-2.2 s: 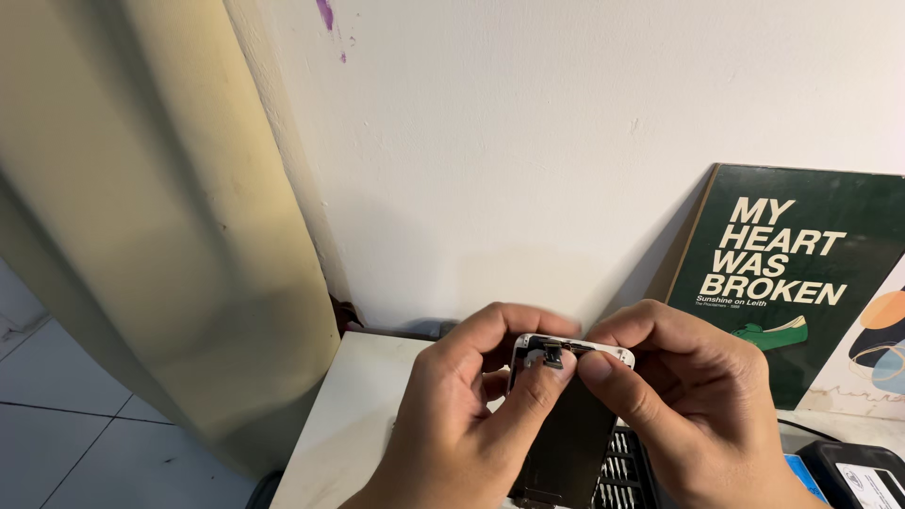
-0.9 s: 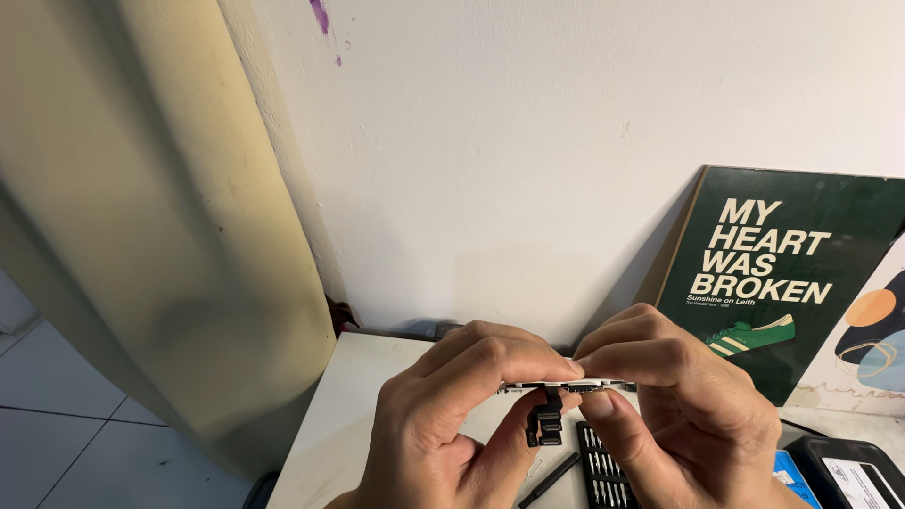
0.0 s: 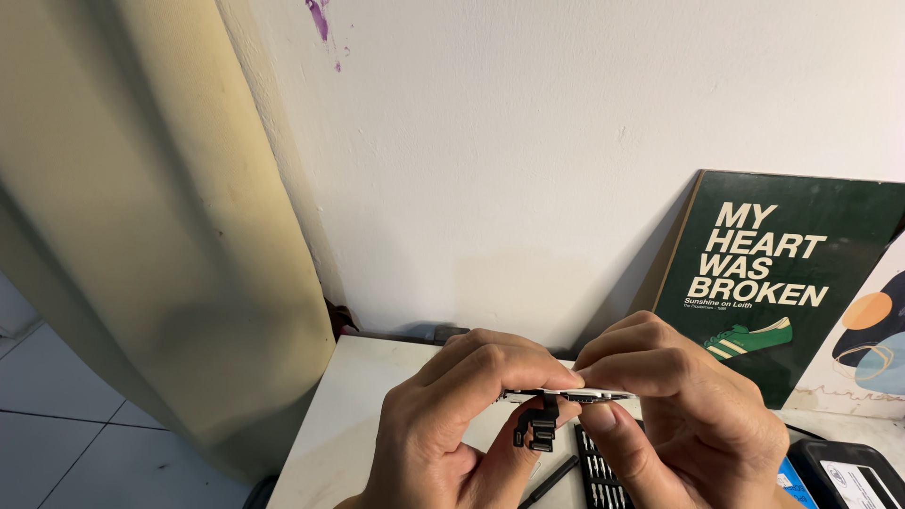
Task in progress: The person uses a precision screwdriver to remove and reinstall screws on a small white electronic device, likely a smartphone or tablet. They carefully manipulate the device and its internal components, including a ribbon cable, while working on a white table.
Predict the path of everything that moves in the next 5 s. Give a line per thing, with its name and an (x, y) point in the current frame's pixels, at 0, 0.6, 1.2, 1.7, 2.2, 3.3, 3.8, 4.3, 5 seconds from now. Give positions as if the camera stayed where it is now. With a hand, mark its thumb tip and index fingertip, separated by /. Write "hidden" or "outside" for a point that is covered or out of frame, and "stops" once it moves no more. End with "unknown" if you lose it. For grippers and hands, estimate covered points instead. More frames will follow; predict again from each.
white phone screen assembly: (566, 396) (571, 406) (575, 467) (579, 474) (581, 473) (533, 397) (528, 403) (490, 379) (495, 391)
black precision screwdriver: (550, 481) (550, 481) (550, 481) (550, 481) (550, 481) (550, 481) (550, 481) (550, 481) (529, 478)
left hand: (553, 398)/(562, 384) (554, 418)/(553, 405) (524, 391)/(523, 421) (514, 422)/(512, 447) (523, 431)/(516, 439) (519, 408)/(517, 400) (515, 402)/(491, 421) (472, 367)/(470, 365) (466, 380)/(467, 383)
right hand: (582, 405)/(588, 384) (583, 404)/(591, 390) (552, 417)/(552, 406) (545, 425)/(541, 419) (538, 422)/(530, 423) (539, 402)/(539, 389) (533, 409)/(528, 389) (563, 470)/(540, 452) (578, 493)/(547, 476)

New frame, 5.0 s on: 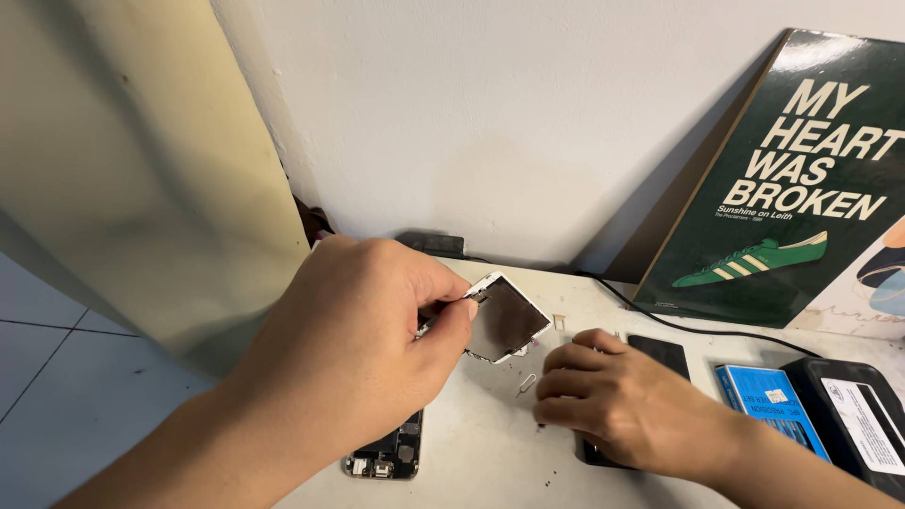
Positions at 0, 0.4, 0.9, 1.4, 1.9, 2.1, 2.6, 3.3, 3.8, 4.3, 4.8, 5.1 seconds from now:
white phone screen assembly: (498, 320) (508, 332) (513, 348) (513, 356) (515, 366) (513, 368) (508, 369) (497, 368) (517, 390) (555, 389) (576, 410) (583, 412)
black precision screwdriver: (542, 424) (557, 448) (573, 456) (570, 444) (565, 446) (564, 448) (565, 451) (570, 442) (598, 438) (618, 376) (651, 379) (656, 368)
left hand: (463, 306)/(463, 310) (465, 321)/(466, 321) (471, 338)/(454, 358) (467, 341)/(415, 371) (467, 349)/(419, 380) (468, 352)/(414, 381) (465, 350)/(420, 379) (465, 333)/(450, 340) (493, 350)/(480, 352) (527, 374)/(511, 377) (535, 373)/(518, 398) (545, 377)/(536, 403)
right hand: (579, 430)/(545, 412) (597, 452)/(561, 438) (603, 484)/(579, 464) (616, 470)/(580, 444) (599, 468)/(570, 451) (599, 470)/(570, 451) (607, 475)/(568, 453) (605, 467)/(577, 446) (610, 456)/(600, 444) (590, 398)/(597, 368) (595, 386)/(602, 361) (602, 382)/(602, 356)

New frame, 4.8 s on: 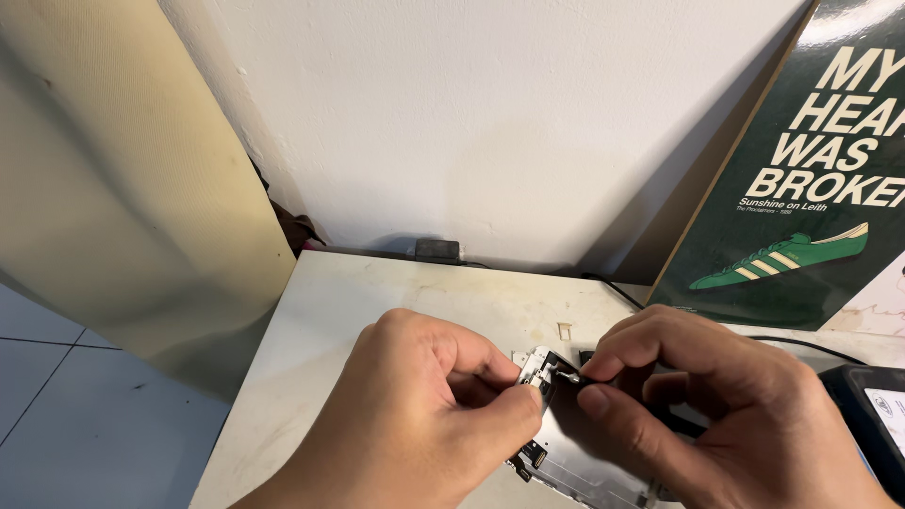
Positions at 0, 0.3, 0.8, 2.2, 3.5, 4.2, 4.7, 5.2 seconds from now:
white phone screen assembly: (577, 445) (584, 449) (586, 456) (574, 458) (575, 443) (575, 441) (571, 424) (560, 386)
left hand: (528, 403)/(511, 430) (539, 409)/(531, 437) (540, 405)/(534, 442) (535, 414)/(537, 440) (535, 418)/(510, 442) (541, 414)/(528, 434) (545, 417)/(522, 426) (546, 410)/(502, 426)
right hand: (601, 410)/(609, 380) (608, 406)/(607, 376) (610, 416)/(616, 383) (600, 429)/(600, 399) (609, 420)/(611, 396) (597, 424)/(603, 397) (598, 418)/(608, 394) (607, 397)/(605, 370)

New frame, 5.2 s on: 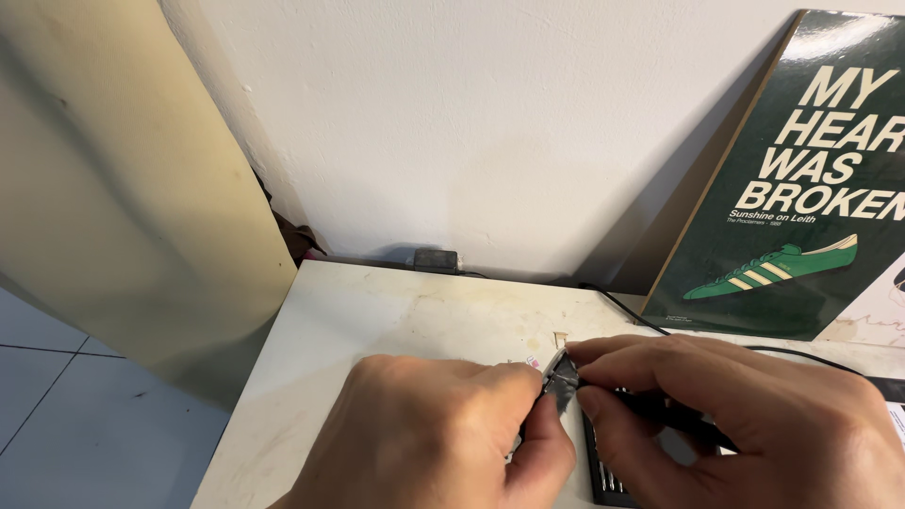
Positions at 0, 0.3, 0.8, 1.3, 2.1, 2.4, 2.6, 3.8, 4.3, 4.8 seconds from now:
white phone screen assembly: (556, 393) (549, 354) (551, 331) (541, 322) (549, 351) (548, 356) (549, 356) (533, 310) (520, 302) (518, 302)
black precision screwdriver: (662, 410) (649, 406) (635, 442) (621, 431) (565, 365) (566, 370) (566, 371) (611, 428) (577, 374) (574, 375)
left hand: (542, 417)/(499, 433) (538, 391)/(490, 425) (535, 369)/(523, 330) (531, 370)/(519, 332) (523, 377)/(540, 327) (531, 385)/(542, 331) (534, 379)/(544, 338) (529, 353)/(540, 308) (525, 340)/(529, 303) (532, 350)/(525, 304)
right hand: (603, 405)/(601, 378) (593, 383)/(597, 366) (595, 382)/(602, 374) (609, 364)/(589, 384) (581, 371)/(562, 331) (584, 376)/(562, 333) (583, 378)/(562, 334) (609, 361)/(578, 381) (591, 384)/(591, 375) (596, 385)/(588, 385)

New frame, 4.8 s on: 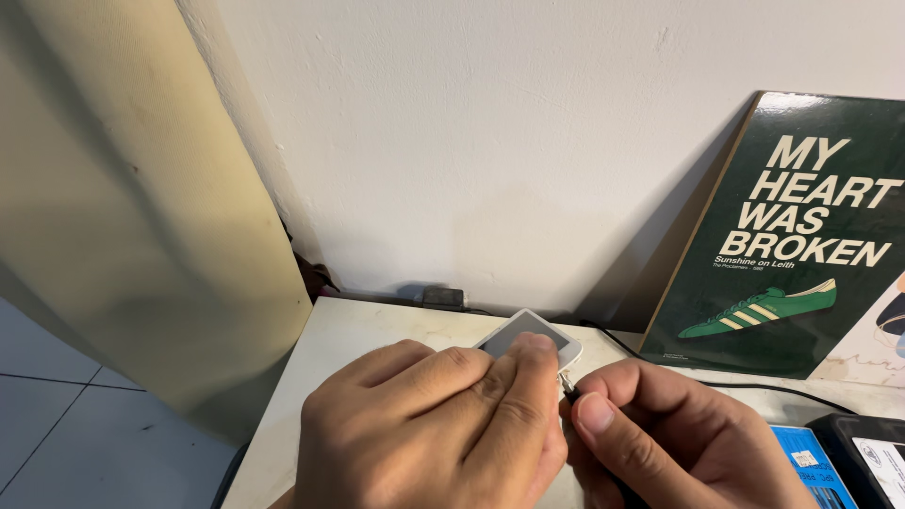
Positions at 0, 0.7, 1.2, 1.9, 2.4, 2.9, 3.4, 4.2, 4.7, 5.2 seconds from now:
white phone screen assembly: (527, 336) (570, 332) (576, 364) (569, 356) (568, 365) (562, 368) (566, 379) (558, 366) (560, 367) (561, 374)
black precision screwdriver: (577, 402) (578, 352) (591, 358) (597, 356) (597, 368) (601, 381) (600, 394) (603, 391) (603, 396) (672, 489)
left hand: (540, 379)/(534, 339) (566, 366)/(558, 314) (563, 391)/(569, 368) (563, 377)/(562, 356) (562, 395)/(557, 359) (579, 413)/(563, 356) (572, 423)/(569, 369) (573, 417)/(570, 372) (572, 425)/(571, 370) (573, 436)/(574, 382)
right hand: (597, 411)/(590, 412) (615, 361)/(595, 387) (632, 365)/(614, 392) (634, 369)/(621, 386) (626, 389)/(636, 388) (617, 405)/(631, 397) (640, 396)/(624, 415) (631, 418)/(639, 406) (643, 407)/(635, 411) (638, 409)/(634, 422)

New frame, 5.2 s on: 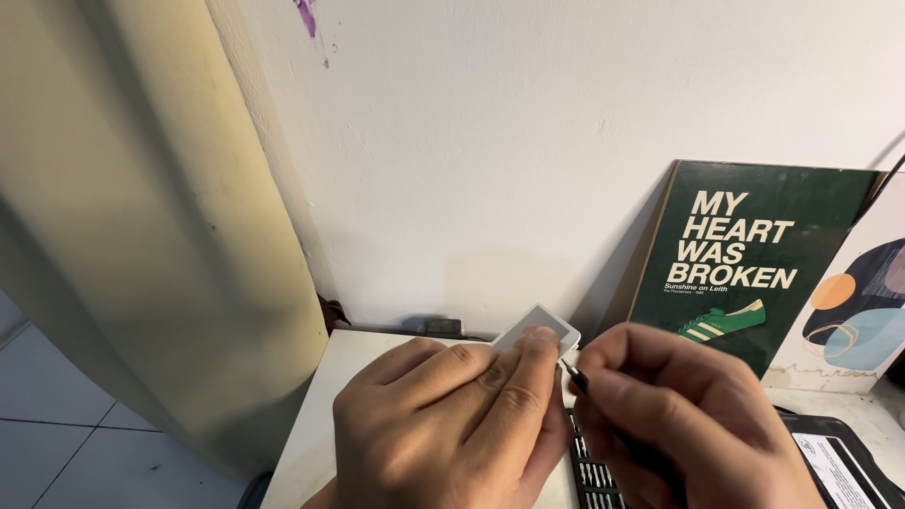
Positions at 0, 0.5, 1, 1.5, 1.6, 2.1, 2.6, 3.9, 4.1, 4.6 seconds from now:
white phone screen assembly: (537, 328) (543, 331) (544, 341) (545, 339) (543, 339) (559, 357) (542, 383) (539, 380) (548, 369) (557, 356)
black precision screwdriver: (629, 437) (583, 381) (582, 386) (626, 447) (621, 447) (581, 388) stops
left hand: (547, 371)/(545, 328) (554, 373)/(550, 330) (551, 385)/(553, 342) (546, 374)/(543, 335) (546, 377)/(543, 339) (547, 386)/(550, 347) (547, 396)/(537, 352) (547, 388)/(545, 350) (542, 380)/(546, 346) (542, 378)/(547, 344)
right hand: (602, 378)/(601, 390) (607, 388)/(600, 394) (609, 386)/(600, 402) (598, 383)/(596, 406) (590, 393)/(596, 403) (594, 390)/(594, 390) (585, 396)/(590, 400) (590, 399)/(593, 401) (589, 398)/(596, 399) (577, 408)/(593, 385)

